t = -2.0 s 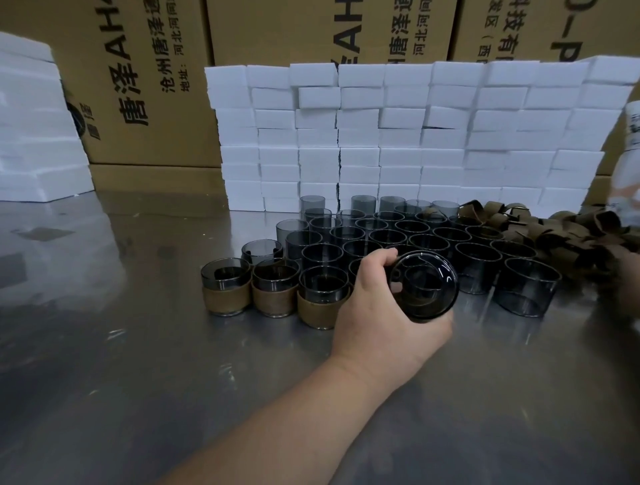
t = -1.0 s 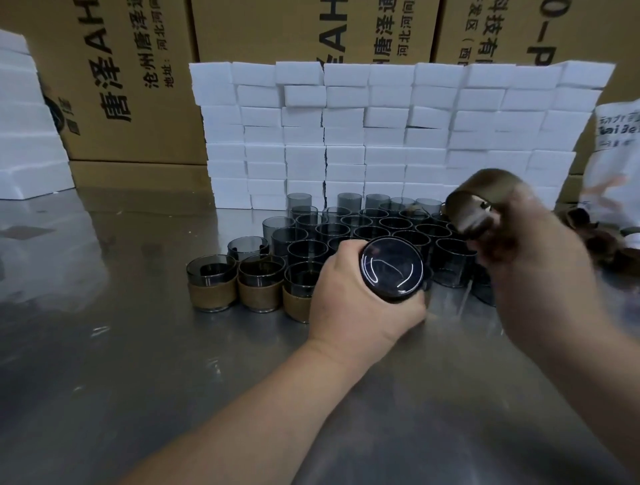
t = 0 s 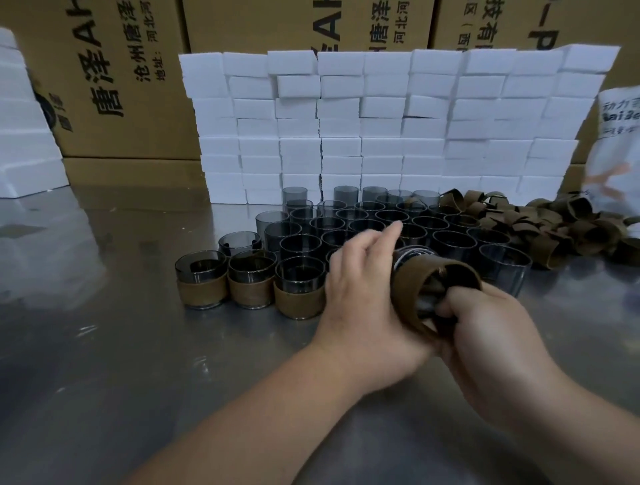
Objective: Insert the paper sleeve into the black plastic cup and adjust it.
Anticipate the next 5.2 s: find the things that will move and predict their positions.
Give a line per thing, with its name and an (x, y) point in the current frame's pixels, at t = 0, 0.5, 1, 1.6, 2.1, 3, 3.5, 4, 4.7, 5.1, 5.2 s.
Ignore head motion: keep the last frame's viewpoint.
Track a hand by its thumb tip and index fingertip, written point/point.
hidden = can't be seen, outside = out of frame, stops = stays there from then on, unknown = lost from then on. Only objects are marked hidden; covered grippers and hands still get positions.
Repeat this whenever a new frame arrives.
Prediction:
smoky black cup: (412, 268) (419, 271) (421, 279) (419, 279) (404, 270) (392, 274) (393, 277) (399, 278) (397, 284) (393, 290) (394, 291)
brown paper sleeve: (433, 295) (429, 281) (426, 278) (421, 274) (408, 269) (392, 271) (393, 272) (399, 271) (397, 287) (394, 292) (395, 293)
left hand: (439, 322)/(400, 217) (411, 269)/(399, 222) (397, 263)/(392, 235) (392, 252)/(392, 230) (382, 235)/(377, 208) (359, 251)/(390, 249) (364, 252)/(389, 249) (363, 258)/(389, 251) (412, 277)/(401, 248) (402, 279)/(389, 280) (401, 279)/(388, 281)
right hand: (424, 306)/(398, 275) (415, 293)/(389, 259) (417, 289)/(399, 255) (420, 297)/(404, 261) (425, 301)/(406, 244) (426, 268)/(379, 250) (426, 267)/(381, 250) (436, 272)/(392, 248) (406, 292)/(404, 233) (386, 274)/(394, 246) (400, 273)/(396, 252)

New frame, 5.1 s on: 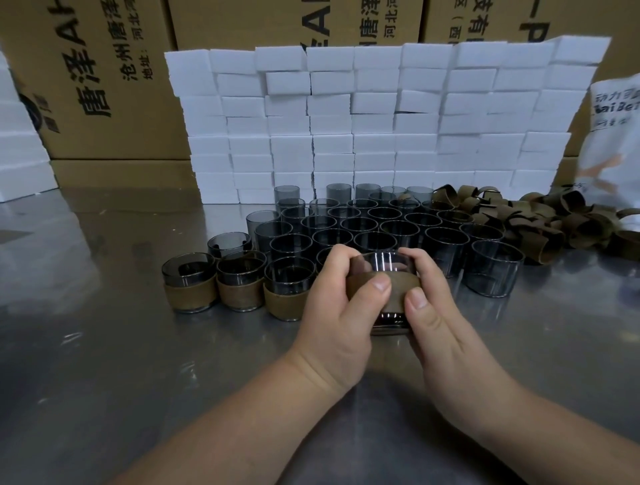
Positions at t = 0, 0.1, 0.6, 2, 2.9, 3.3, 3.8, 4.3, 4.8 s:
smoky black cup: (384, 290) (384, 291) (383, 296) (472, 251) (427, 267) (428, 265) stops
brown paper sleeve: (385, 292) (385, 293) (385, 296) (468, 255) (428, 281) (429, 280) (434, 275) stops
left hand: (389, 280)/(378, 280) (388, 280)/(376, 282) (389, 279)/(371, 290) (372, 267)/(366, 228) (377, 277)/(379, 274) (403, 293)/(393, 269) (347, 218)/(325, 193) (339, 233)/(313, 220) (338, 233)/(313, 220)
right hand: (376, 273)/(384, 245) (390, 272)/(386, 251) (390, 261)/(382, 255) (451, 253)/(477, 251) (436, 278)/(431, 240) (437, 272)/(445, 238) (514, 199)/(518, 185) (521, 220)/(530, 199) (522, 238)/(533, 217)

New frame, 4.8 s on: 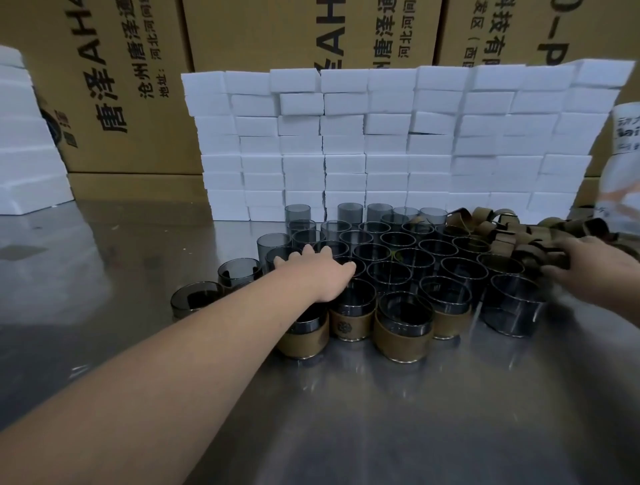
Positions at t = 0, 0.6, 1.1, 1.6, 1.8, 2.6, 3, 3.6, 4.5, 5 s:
smoky black cup: (389, 277) (394, 277) (406, 214) (384, 290) (389, 298) (419, 306) (415, 309) (418, 320) (413, 317) (415, 310)
brown paper sleeve: (553, 255) (524, 231) (496, 263) (416, 330) (419, 338) (436, 335) (430, 336) (422, 342) (413, 333) (416, 322)
left hand: (350, 261)/(324, 245) (388, 280)/(386, 282) (393, 195)/(404, 196) (333, 262)/(353, 269) (347, 278)/(359, 271) (466, 375)/(397, 258) (419, 326)/(381, 265) (402, 330)/(381, 262) (389, 319)/(379, 263) (393, 306)/(381, 263)
right hand: (542, 268)/(554, 246) (514, 217)/(517, 210) (484, 256)/(465, 265) (410, 330)/(391, 312) (413, 344)/(390, 302) (436, 331)/(399, 309) (428, 340)/(393, 314) (415, 362)/(400, 320) (402, 356)/(432, 280) (407, 360)/(417, 291)

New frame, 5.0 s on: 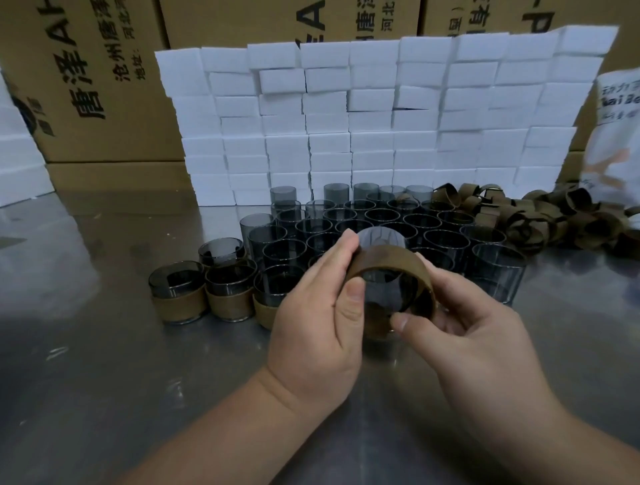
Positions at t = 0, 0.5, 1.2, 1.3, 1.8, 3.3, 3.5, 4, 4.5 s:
smoky black cup: (385, 268) (384, 271) (383, 271) (382, 272) (385, 273) (371, 290) stops
brown paper sleeve: (389, 284) (385, 286) (384, 283) (383, 283) (388, 283) (374, 283) stops
left hand: (360, 264)/(355, 228) (351, 264)/(352, 230) (351, 261)/(355, 217) (353, 261)/(358, 214) (355, 265)/(359, 242) (352, 260)/(367, 240) (351, 263)/(364, 240) (343, 268)/(363, 245) (345, 265)/(365, 245)
right hand: (383, 323)/(392, 255) (384, 320)/(389, 258) (380, 319)/(392, 252) (379, 319)/(391, 251) (389, 317)/(396, 250) (385, 289)/(376, 262) (404, 293)/(374, 262) (421, 307)/(377, 255) (392, 290)/(372, 262)

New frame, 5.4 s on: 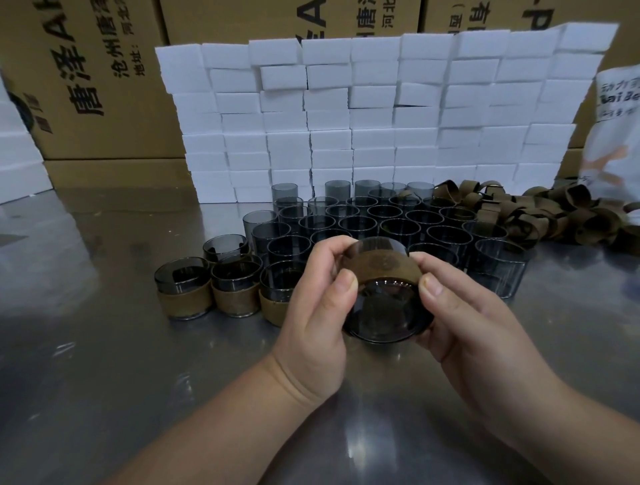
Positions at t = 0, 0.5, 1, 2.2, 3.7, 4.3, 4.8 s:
smoky black cup: (383, 290) (385, 290) (384, 292) (379, 301) (411, 274) (458, 258) (414, 225)
brown paper sleeve: (381, 270) (382, 271) (382, 274) (375, 283) (408, 278) (449, 267) (403, 233)
left hand: (353, 266)/(371, 242) (356, 268)/(373, 242) (356, 269)/(377, 249) (352, 275)/(351, 284) (360, 277)/(357, 231) (384, 298)/(381, 269) (383, 301)/(382, 268)
right hand: (426, 290)/(386, 252) (403, 292)/(385, 258) (415, 293)/(384, 262) (407, 299)/(375, 266) (391, 298)/(425, 244) (440, 265)/(471, 273) (414, 234)/(404, 220)

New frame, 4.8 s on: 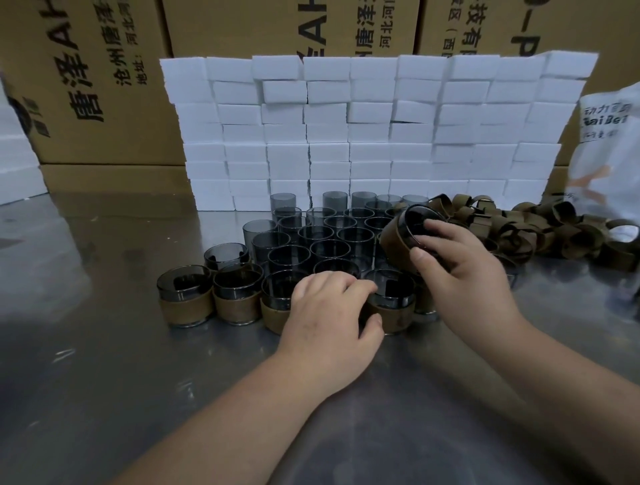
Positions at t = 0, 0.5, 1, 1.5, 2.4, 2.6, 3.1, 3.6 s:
smoky black cup: (411, 238) (376, 256) stops
left hand: (381, 311)/(380, 279) (378, 309)/(378, 281) (369, 299)/(365, 275) (293, 268)/(292, 263) (299, 272)/(302, 260) (303, 271)/(304, 259) (305, 271)/(305, 261) (308, 269)/(306, 261)
right hand: (411, 247)/(402, 233) (364, 252)/(362, 260) (437, 240)/(419, 237) (473, 259)/(461, 262) (472, 258)/(462, 268) (529, 238)/(517, 231) (482, 221)/(477, 218) (473, 224)/(473, 230)

